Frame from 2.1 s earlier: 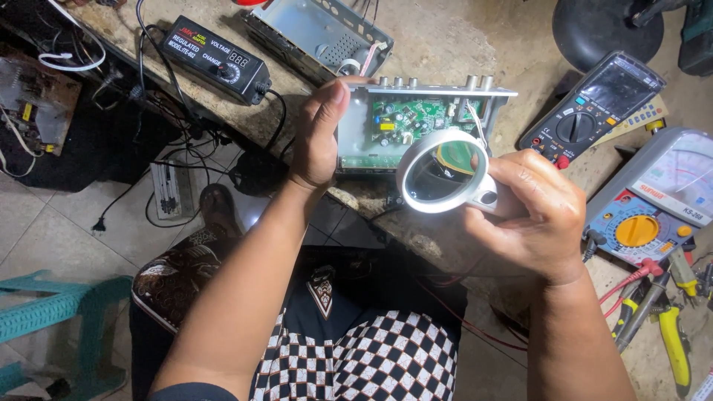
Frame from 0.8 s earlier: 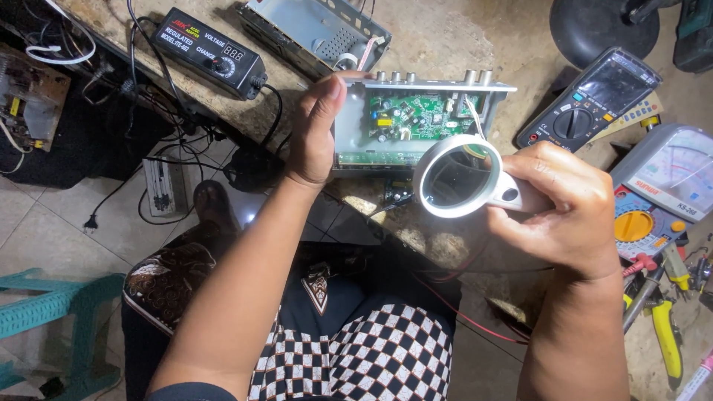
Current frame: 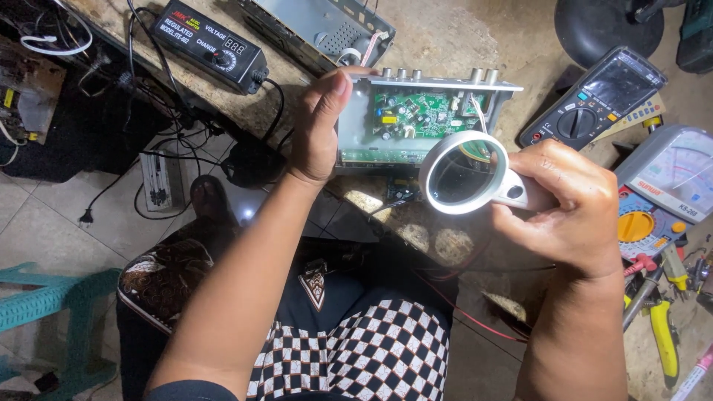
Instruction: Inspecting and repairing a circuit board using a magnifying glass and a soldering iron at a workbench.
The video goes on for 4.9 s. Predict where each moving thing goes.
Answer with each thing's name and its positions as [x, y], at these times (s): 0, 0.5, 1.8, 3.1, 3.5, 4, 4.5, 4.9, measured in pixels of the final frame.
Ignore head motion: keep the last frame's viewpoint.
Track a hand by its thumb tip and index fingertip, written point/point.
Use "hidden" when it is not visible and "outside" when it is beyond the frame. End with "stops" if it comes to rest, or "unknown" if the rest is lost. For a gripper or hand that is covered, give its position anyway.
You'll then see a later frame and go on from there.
open metal set-top box with green board: [417, 118] [417, 118] [426, 123] [438, 133] [437, 127] outside outside [513, 25]
white magnifying glass: [478, 178] [478, 179] [510, 157] [469, 236] [478, 234] [485, 222] [541, 250] [540, 253]
left hand: [338, 83]/[368, 83] [338, 82]/[369, 89] [339, 81]/[375, 80] [344, 85]/[367, 107] [346, 92]/[374, 92] outside outside [481, 34]/[483, 24]
right hand: [500, 190]/[499, 171] [500, 190]/[499, 171] [525, 175]/[537, 152] [472, 260]/[490, 235] [479, 259]/[493, 236] [477, 254]/[498, 228] [525, 279]/[575, 258] outside

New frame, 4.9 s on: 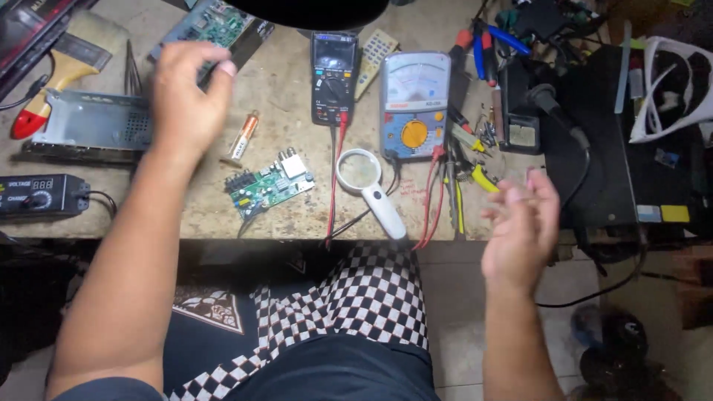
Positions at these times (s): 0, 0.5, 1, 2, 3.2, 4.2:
small bare green circuit board: [269, 185] [298, 176] [288, 178] [279, 223] stops
black and gray soldering iron: [548, 105] [548, 105] [521, 158] [342, 237] [306, 231] [309, 229]
left hand: [223, 68]/[220, 60] [294, 195]/[299, 186] [290, 203]/[299, 184] [282, 187]/[277, 192] [269, 186]/[282, 182] [278, 180]/[279, 185]
right hand: [511, 193]/[528, 172] [571, 117]/[574, 107] [560, 202]/[550, 200] [375, 253]/[380, 236] [341, 245]/[340, 231] [342, 244]/[342, 227]

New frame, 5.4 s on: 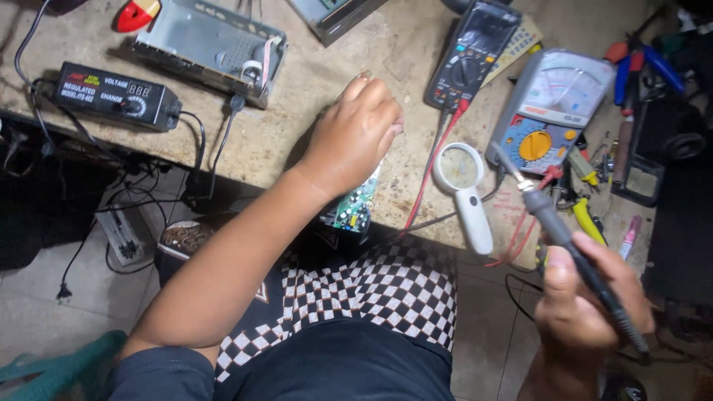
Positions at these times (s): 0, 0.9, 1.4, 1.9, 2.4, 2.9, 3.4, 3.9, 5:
small bare green circuit board: [354, 200] [356, 188] [353, 185] [354, 166] stops
black and gray soldering iron: [557, 229] outside outside outside outside outside outside [701, 158] [710, 161]
black tweezers: [250, 8] [250, 8] [250, 8] [250, 8] [250, 8] [250, 8] outside [289, 15] [525, 219]
left hand: [399, 129]/[392, 128] [382, 250]/[325, 201] [353, 220]/[329, 185] [327, 202]/[330, 140] [235, 112]/[236, 88] outside [263, 3]/outside [285, 47]/[273, 31] [496, 242]/[463, 207]
right hand: [560, 253]/[580, 240] outside/[712, 221] outside outside outside outside/[710, 237] outside [684, 183]/[700, 174] [532, 250]/[527, 232]

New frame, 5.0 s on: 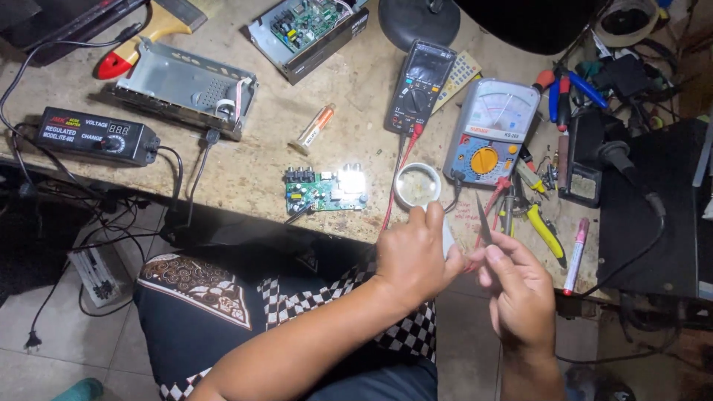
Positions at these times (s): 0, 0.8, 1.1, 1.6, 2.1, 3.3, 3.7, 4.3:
white magnifying glass: [423, 196] [340, 231] [345, 225] [346, 222] [345, 221] [343, 219] [342, 218] [284, 205]
black tweezers: [485, 225] [461, 235] [379, 229] [376, 230] [379, 231] [375, 231] [378, 231] [406, 156]
left hand: [460, 248]/[428, 218] [341, 260]/[315, 222] [320, 246]/[314, 218] [313, 238]/[314, 213] [309, 235]/[315, 212] [316, 235]/[311, 209] [315, 234]/[312, 209] [270, 229]/[250, 203]
right hand: [493, 252]/[488, 236] [466, 254]/[469, 241] [388, 254]/[392, 245] [380, 248]/[384, 243] [383, 247]/[386, 243] [383, 246]/[386, 245] [383, 247]/[387, 244] [413, 177]/[415, 165]

